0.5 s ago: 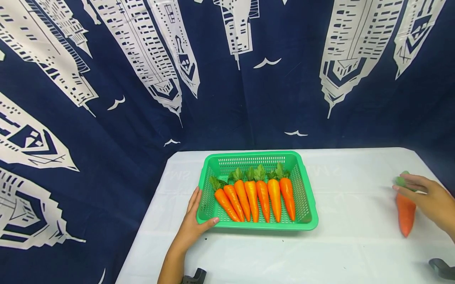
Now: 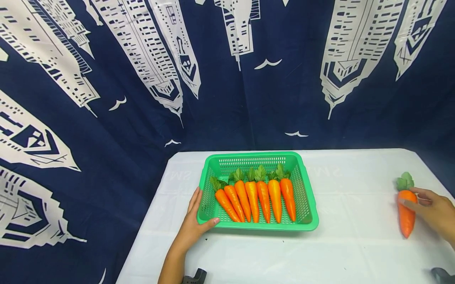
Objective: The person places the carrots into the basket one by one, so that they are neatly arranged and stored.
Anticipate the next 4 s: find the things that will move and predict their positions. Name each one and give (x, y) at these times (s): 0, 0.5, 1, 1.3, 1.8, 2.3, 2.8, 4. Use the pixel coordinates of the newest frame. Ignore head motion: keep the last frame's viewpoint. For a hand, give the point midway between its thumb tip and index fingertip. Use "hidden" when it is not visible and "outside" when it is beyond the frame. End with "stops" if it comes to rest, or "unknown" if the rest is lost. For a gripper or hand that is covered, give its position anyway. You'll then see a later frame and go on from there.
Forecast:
orange carrot with green leaves: (407, 208) (406, 209) (397, 195) (384, 187) (355, 175) (325, 164) (297, 158) hidden
right hand: (415, 193) (415, 195) (406, 181) (392, 171) (357, 159) (327, 151) (298, 145) unknown

